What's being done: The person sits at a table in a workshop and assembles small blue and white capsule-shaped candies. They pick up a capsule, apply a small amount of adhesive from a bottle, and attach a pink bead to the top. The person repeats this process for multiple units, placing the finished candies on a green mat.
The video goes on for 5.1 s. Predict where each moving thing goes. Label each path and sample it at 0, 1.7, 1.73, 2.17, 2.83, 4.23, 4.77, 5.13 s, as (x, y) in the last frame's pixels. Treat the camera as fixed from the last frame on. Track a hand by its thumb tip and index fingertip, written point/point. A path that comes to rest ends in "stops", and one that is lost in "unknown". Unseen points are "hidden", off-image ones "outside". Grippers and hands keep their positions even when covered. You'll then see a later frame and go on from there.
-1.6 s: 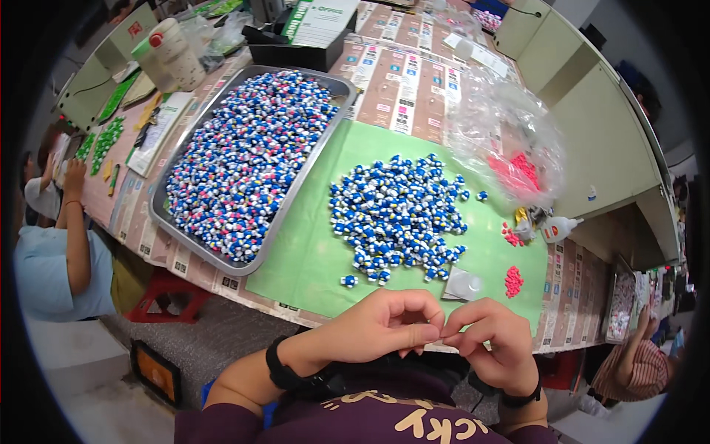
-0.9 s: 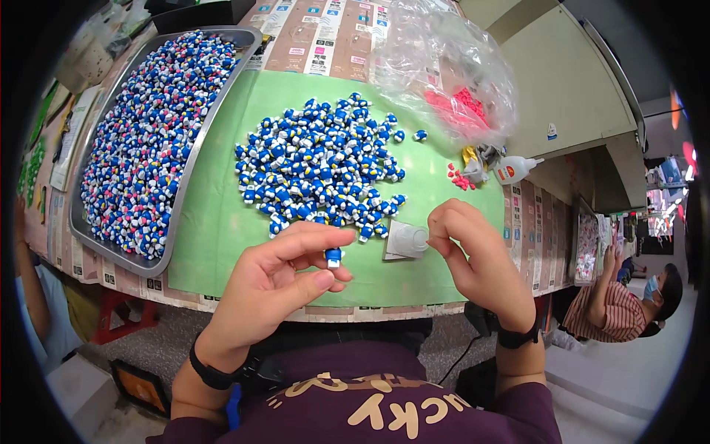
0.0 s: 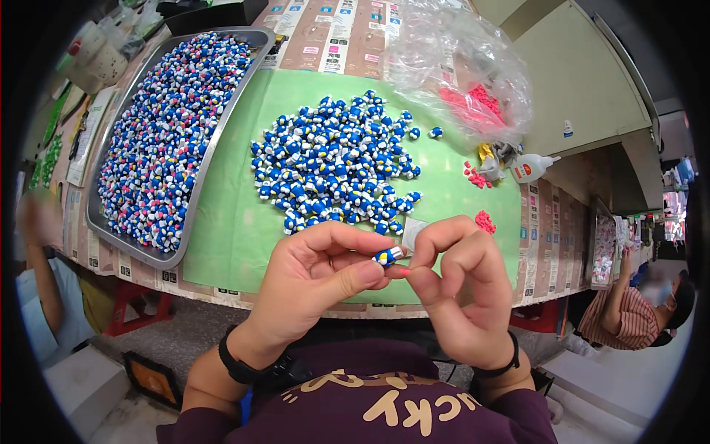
blue and white capsule: hidden (287, 252) (288, 253) hidden hidden (399, 262) (128, 204) hidden
small pink bead: hidden hidden hidden hidden (402, 303) (402, 269) hidden hidden
left hand: (373, 269)/(379, 241) (289, 264)/(287, 247) (288, 263)/(287, 247) (341, 287)/(362, 272) (388, 306)/(398, 297) (389, 283)/(388, 265) (128, 216)/(121, 205) (271, 240)/(272, 215)
right hand: (412, 275)/(440, 281) (477, 248)/(483, 245) (478, 247)/(484, 245) (441, 290)/(457, 297) (410, 303)/(444, 298) (405, 273)/(437, 286) (505, 236)/(518, 241) (485, 242)/(489, 240)

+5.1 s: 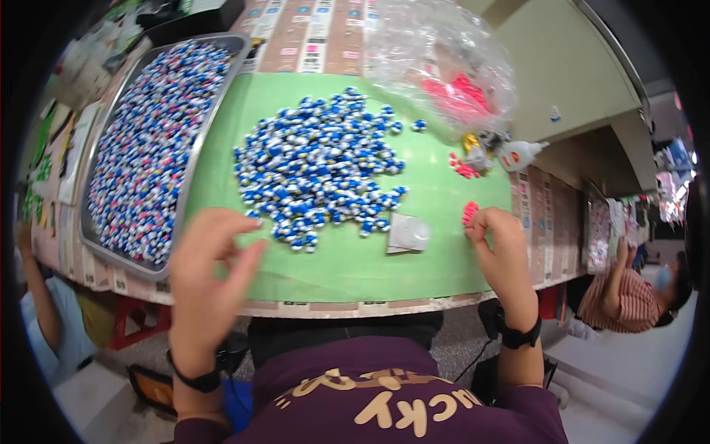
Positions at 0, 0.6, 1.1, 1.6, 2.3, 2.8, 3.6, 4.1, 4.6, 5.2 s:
blue and white capsule: hidden hidden hidden hidden (337, 255) (382, 259) (132, 224) hidden hidden hidden
small pink bead: hidden hidden hidden hidden (429, 229) (399, 266) hidden hidden hidden hidden
left hand: (255, 247)/(254, 222) (310, 256)/(306, 245) (350, 281)/(353, 269) (396, 305)/(400, 302) (334, 270)/(335, 237) (373, 280)/(367, 251) (140, 234)/(126, 229) (283, 253)/(283, 231) (289, 257)/(301, 244) (387, 309)/(391, 297)
right hand: (475, 232)/(478, 230) (479, 232)/(478, 228) (437, 297)/(451, 307) (411, 315)/(431, 321) (448, 229)/(454, 226) (407, 272)/(450, 281) (492, 227)/(509, 230) (477, 237)/(481, 235) (474, 241)/(480, 239) (405, 309)/(429, 307)

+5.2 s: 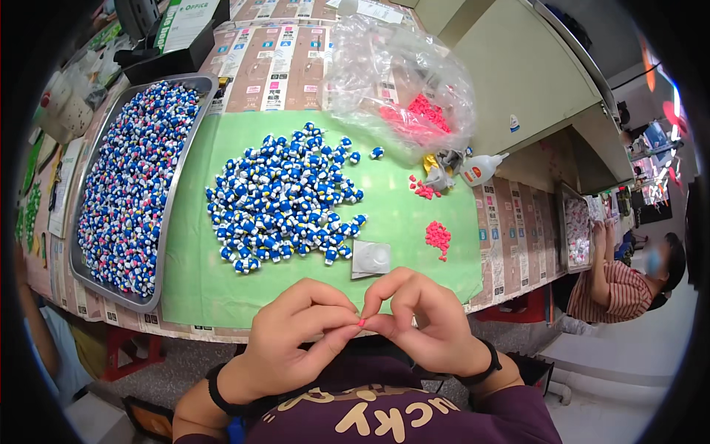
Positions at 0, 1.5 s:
small pink bead: (362, 322) (341, 294)
left hand: (353, 330)/(355, 319) (332, 308)/(326, 282)
right hand: (370, 329)/(391, 326) (349, 294)/(383, 308)

